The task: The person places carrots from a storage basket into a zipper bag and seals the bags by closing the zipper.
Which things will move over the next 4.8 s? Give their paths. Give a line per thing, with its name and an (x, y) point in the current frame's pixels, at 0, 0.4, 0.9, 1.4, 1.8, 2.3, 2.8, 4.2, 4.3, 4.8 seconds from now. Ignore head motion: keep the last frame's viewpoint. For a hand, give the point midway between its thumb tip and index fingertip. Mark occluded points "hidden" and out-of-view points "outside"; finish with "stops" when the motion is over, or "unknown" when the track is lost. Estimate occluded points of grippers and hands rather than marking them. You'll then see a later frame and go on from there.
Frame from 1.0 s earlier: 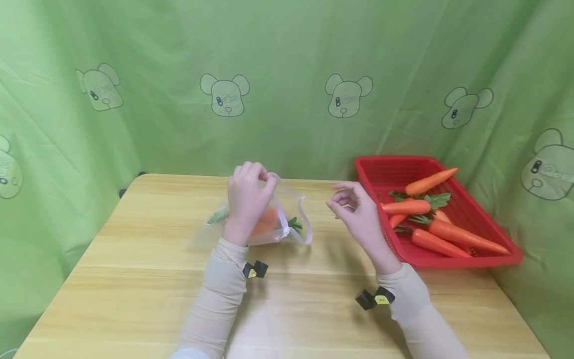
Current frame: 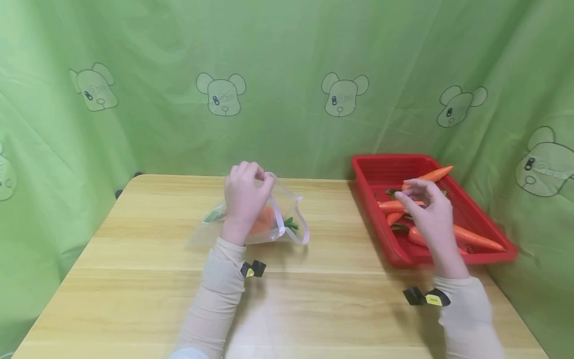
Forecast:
large carrot with green stalks: (463, 235) (463, 235) (463, 235) (463, 235) (456, 233) (456, 233) (463, 228) (425, 204) (419, 204) (389, 208)
right hand: (412, 189) (441, 197) (466, 205) (473, 217) (469, 225) (471, 228) (482, 226) (446, 207) (441, 207) (414, 211)

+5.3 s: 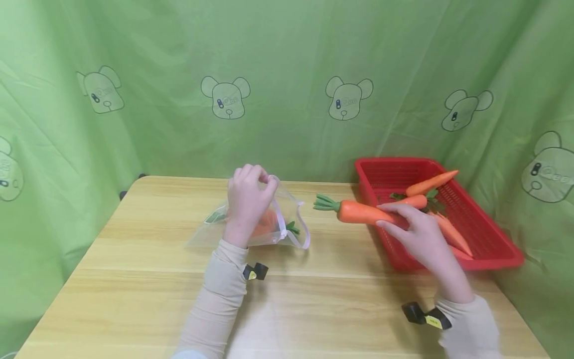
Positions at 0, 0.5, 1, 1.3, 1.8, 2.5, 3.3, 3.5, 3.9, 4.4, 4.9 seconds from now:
large carrot with green stalks: (370, 214) (339, 215) (315, 217) (303, 215) (299, 218) (295, 216) (289, 218) (285, 220) (275, 221) stops
right hand: (390, 216) (360, 213) (336, 215) (329, 217) (326, 218) (335, 209) (334, 214) (330, 217) (318, 221) (329, 211) (360, 204)

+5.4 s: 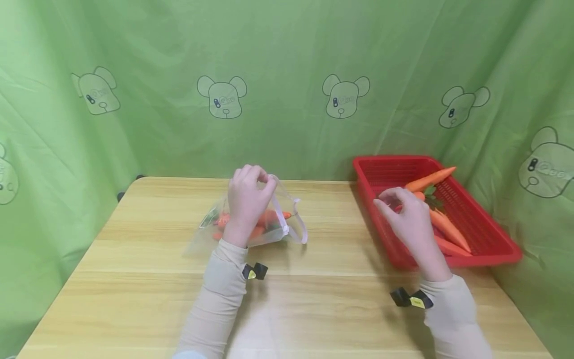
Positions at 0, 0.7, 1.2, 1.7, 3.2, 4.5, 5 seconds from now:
carrot with broad green leaves: (405, 201) (405, 201) (405, 201) (405, 201) (405, 203) (422, 199) (411, 189)
carrot with small dark leaves: (445, 246) (445, 246) (445, 246) (431, 241) (422, 232) (407, 230) (407, 230)
right hand: (391, 199) (440, 204) (437, 217) (428, 227) (427, 229) (451, 185) (463, 171)

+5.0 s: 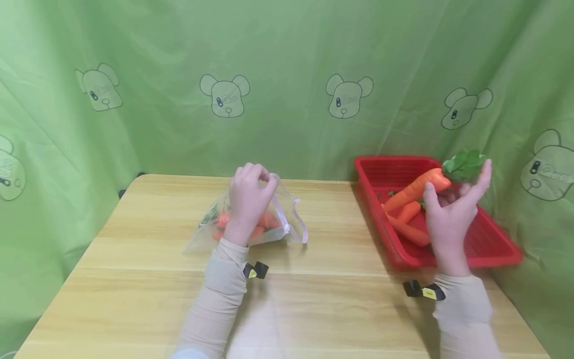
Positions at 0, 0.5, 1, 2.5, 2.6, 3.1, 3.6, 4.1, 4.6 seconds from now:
carrot with broad green leaves: (414, 190) (391, 183) (349, 185) (268, 223) (267, 224) (270, 223) (259, 227) (257, 231) hidden
right hand: (466, 173) (440, 168) (387, 174) (317, 209) (317, 209) (328, 208) (312, 214) (316, 212) (333, 207)

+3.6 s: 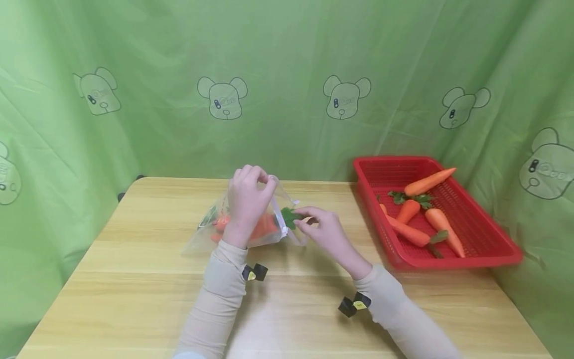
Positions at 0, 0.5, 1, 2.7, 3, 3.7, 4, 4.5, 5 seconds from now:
carrot with small dark leaves: (408, 231) (408, 231) (408, 231) (408, 231) (408, 231) (406, 229) (406, 231) (405, 221) (411, 199)
right hand: (310, 215) (315, 213) (332, 208) (423, 207) (423, 221) (424, 236) (430, 242) (431, 232) (436, 211)

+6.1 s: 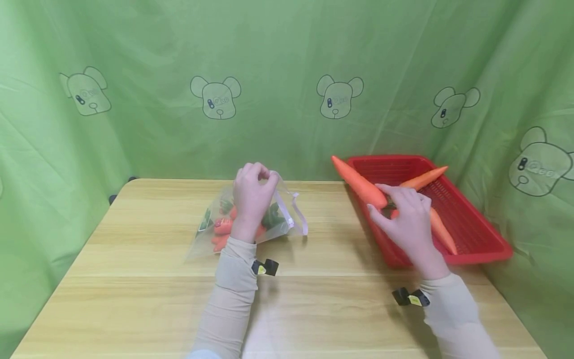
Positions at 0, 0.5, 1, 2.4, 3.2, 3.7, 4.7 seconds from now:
carrot with small dark leaves: (361, 184) (326, 197) (301, 199) (272, 210) (271, 208) hidden hidden
right hand: (387, 196) (359, 201) (335, 201) (320, 203) (316, 198) (307, 193) (352, 187)

